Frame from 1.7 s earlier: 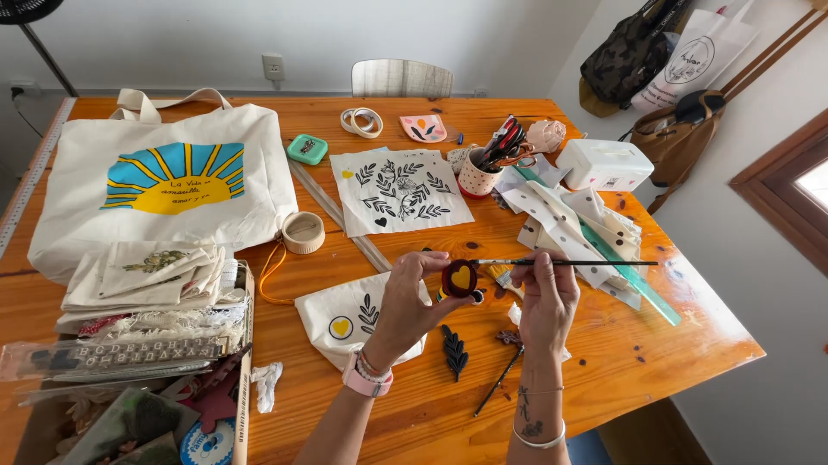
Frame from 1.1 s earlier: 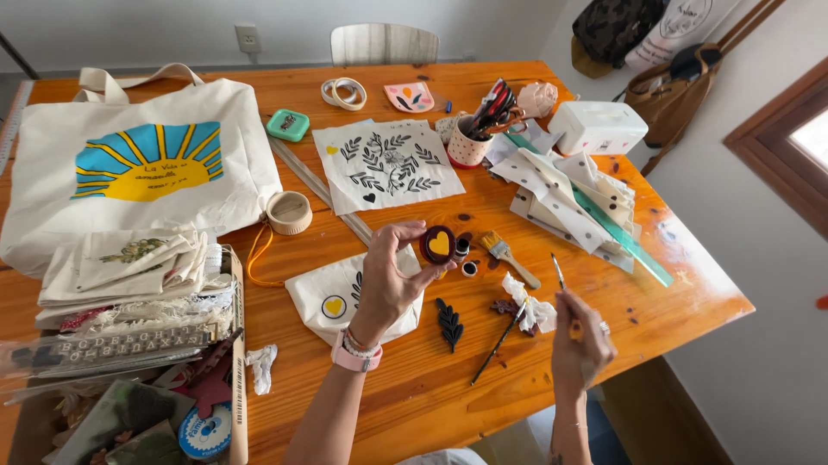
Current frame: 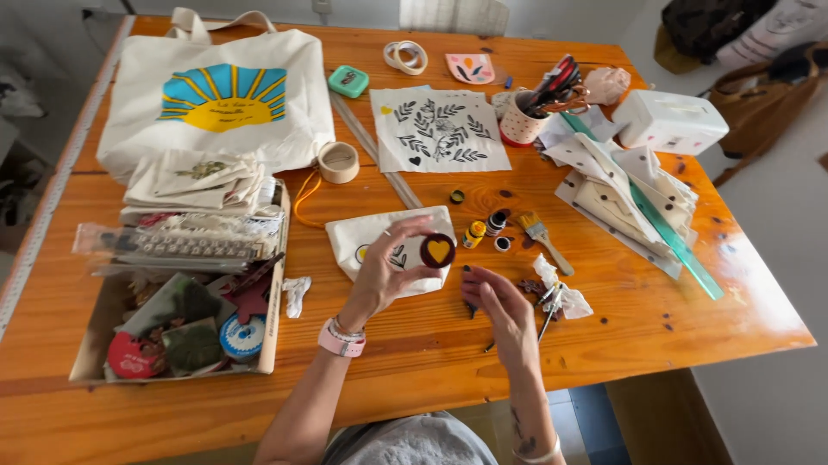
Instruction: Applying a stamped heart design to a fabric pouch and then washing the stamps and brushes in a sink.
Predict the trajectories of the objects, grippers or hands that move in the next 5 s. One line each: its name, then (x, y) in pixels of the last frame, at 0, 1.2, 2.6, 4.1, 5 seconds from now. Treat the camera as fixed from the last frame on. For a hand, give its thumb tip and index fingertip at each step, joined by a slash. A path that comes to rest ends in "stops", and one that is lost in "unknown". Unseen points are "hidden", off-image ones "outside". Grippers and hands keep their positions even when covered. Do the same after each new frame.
round red heart stamp: (437, 251) (451, 196) (433, 224) (418, 237) (423, 240)
left hand: (445, 273)/(435, 230) (428, 260)/(430, 251) (397, 202)/(412, 196) (390, 225)/(410, 226) (395, 205)/(400, 214)
right hand: (485, 286)/(475, 268) (466, 196)/(450, 194) (447, 225)/(438, 211) (410, 245)/(422, 240) (416, 246)/(426, 243)

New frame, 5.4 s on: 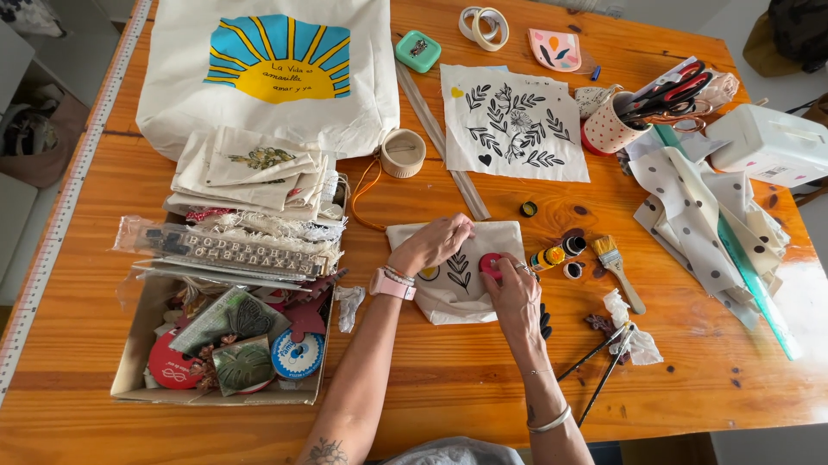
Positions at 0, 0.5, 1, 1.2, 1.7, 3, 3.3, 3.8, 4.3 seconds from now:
left hand: (470, 226)/(470, 237) (478, 270)/(479, 251) (470, 271)/(480, 247) (469, 271)/(481, 247) (470, 255)/(491, 250) (491, 254)/(490, 269) (492, 256)/(492, 270) (489, 257)/(484, 270) (496, 284)/(490, 291)
right hand: (482, 274)/(494, 270) (486, 274)/(499, 271) (482, 274)/(494, 270) (483, 274)/(494, 270) (478, 274)/(490, 277) (483, 279)/(495, 281) (487, 280)/(496, 282) (510, 291)/(504, 288) (517, 280)/(500, 274)

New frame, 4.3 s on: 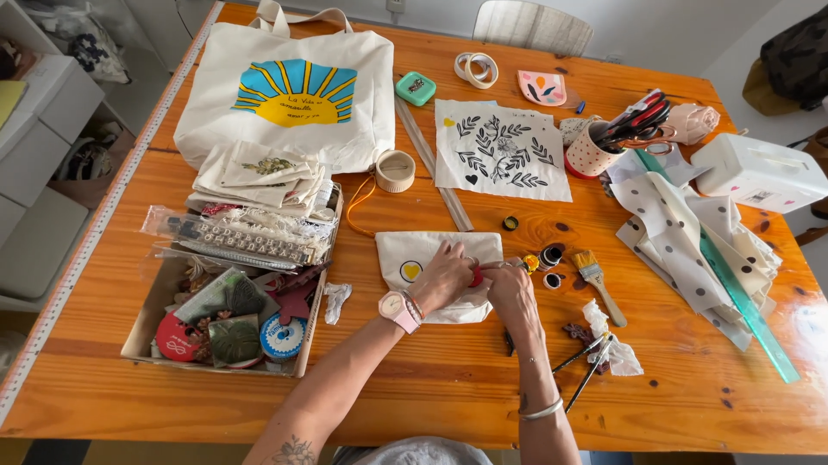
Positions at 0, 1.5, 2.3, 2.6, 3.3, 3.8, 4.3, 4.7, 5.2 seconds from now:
left hand: (467, 282)/(462, 289) (457, 266)/(457, 278) (471, 260)/(465, 265) (468, 268)/(458, 275) (456, 274)/(459, 281) (452, 277)/(451, 284) (444, 276)/(448, 277) (454, 296)/(459, 254) (453, 296)/(456, 262)
right hand: (488, 280)/(475, 276) (475, 280)/(486, 291) (475, 280)/(484, 282) (474, 283)/(485, 284) (482, 277)/(474, 274) (462, 283)/(469, 272) stops

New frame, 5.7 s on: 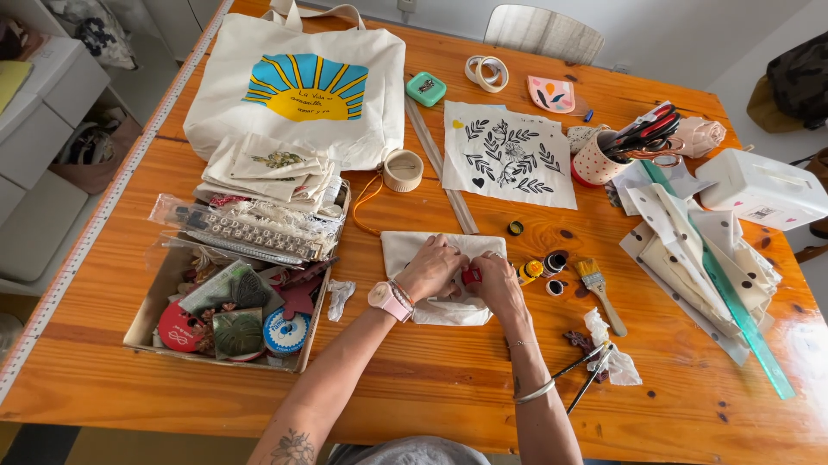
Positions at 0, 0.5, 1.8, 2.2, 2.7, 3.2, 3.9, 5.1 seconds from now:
round red heart stamp: (471, 275) (471, 276) (533, 264) (558, 290) (561, 308) (465, 324) stops
white fabric pouch with yellow zipper: (442, 276) (442, 276) (446, 278) (446, 283) (456, 250) (463, 228) (459, 228) (465, 218)
left hand: (457, 293)/(457, 271) (460, 299)/(460, 264) (459, 251)/(456, 234) (446, 240)/(440, 237) (464, 209)/(461, 211) (471, 183)/(467, 192) (466, 180)/(468, 185) (428, 264)/(432, 248)
right hand: (466, 290)/(470, 272) (467, 291)/(471, 269) (528, 282)/(547, 245) (567, 307)/(575, 272) (572, 328)/(579, 290) (460, 337)/(480, 301) (490, 275)/(493, 270) (538, 195)/(535, 195)

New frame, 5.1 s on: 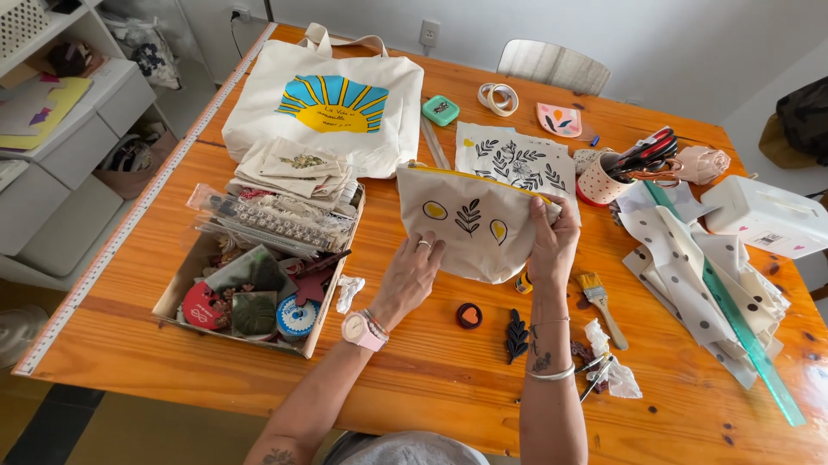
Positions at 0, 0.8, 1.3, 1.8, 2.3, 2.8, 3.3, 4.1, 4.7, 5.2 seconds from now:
white fabric pouch with yellow zipper: (472, 221) (468, 219) (458, 217) (452, 229) (455, 220) (474, 235) (460, 218) (465, 214) (461, 235) (465, 241)
left hand: (435, 261)/(440, 247) (400, 247)/(390, 240) (455, 267)/(459, 261) (483, 313)/(493, 305) (474, 276)/(473, 286) (421, 180)/(430, 182) (412, 175)/(412, 177) (399, 174)/(403, 172) (407, 191)/(413, 184) (382, 192)/(399, 197)
right hand: (539, 197)/(537, 198) (549, 210)/(540, 213) (535, 203)/(531, 204) (529, 196)/(525, 200) (526, 185)/(525, 183) (562, 197)/(554, 189) (525, 207)/(524, 200) (517, 267)/(515, 263) (530, 224)/(532, 196) (527, 214)/(525, 208)

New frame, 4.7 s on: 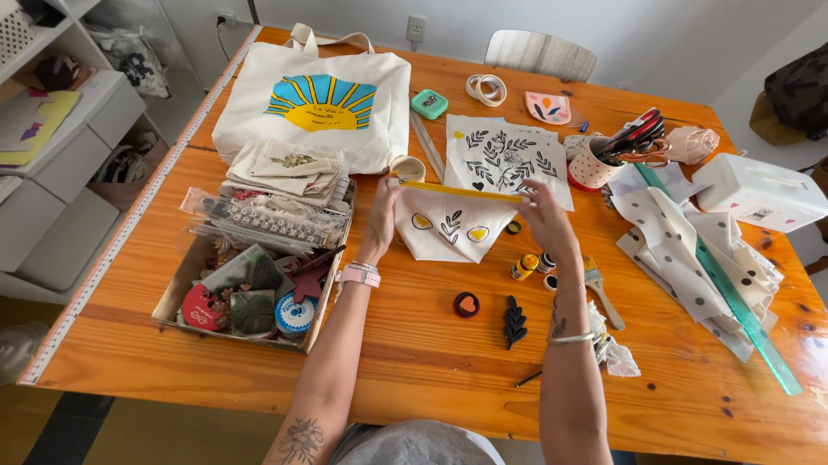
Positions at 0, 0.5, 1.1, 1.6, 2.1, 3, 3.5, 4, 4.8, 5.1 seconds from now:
white fabric pouch with yellow zipper: (453, 222) (458, 229) (448, 216) (452, 209) (456, 201) (450, 211) (445, 221) (445, 220) (441, 235) (440, 235)
left hand: (397, 181)/(403, 175) (373, 184)/(390, 189) (384, 178)/(388, 179) (391, 166)/(395, 167) (401, 144)/(404, 154) (469, 111)/(470, 125) (472, 125)/(477, 137) (472, 129)/(491, 129) (484, 170)/(492, 160) (487, 166)/(496, 179)
right hand: (521, 208)/(521, 181) (517, 199)/(515, 193) (520, 194)/(519, 183) (524, 187)/(522, 168) (530, 183)/(527, 171) (381, 264)/(365, 248) (373, 267)/(357, 258) (368, 266)/(363, 257) (467, 210)/(462, 196) (486, 215)/(485, 196)

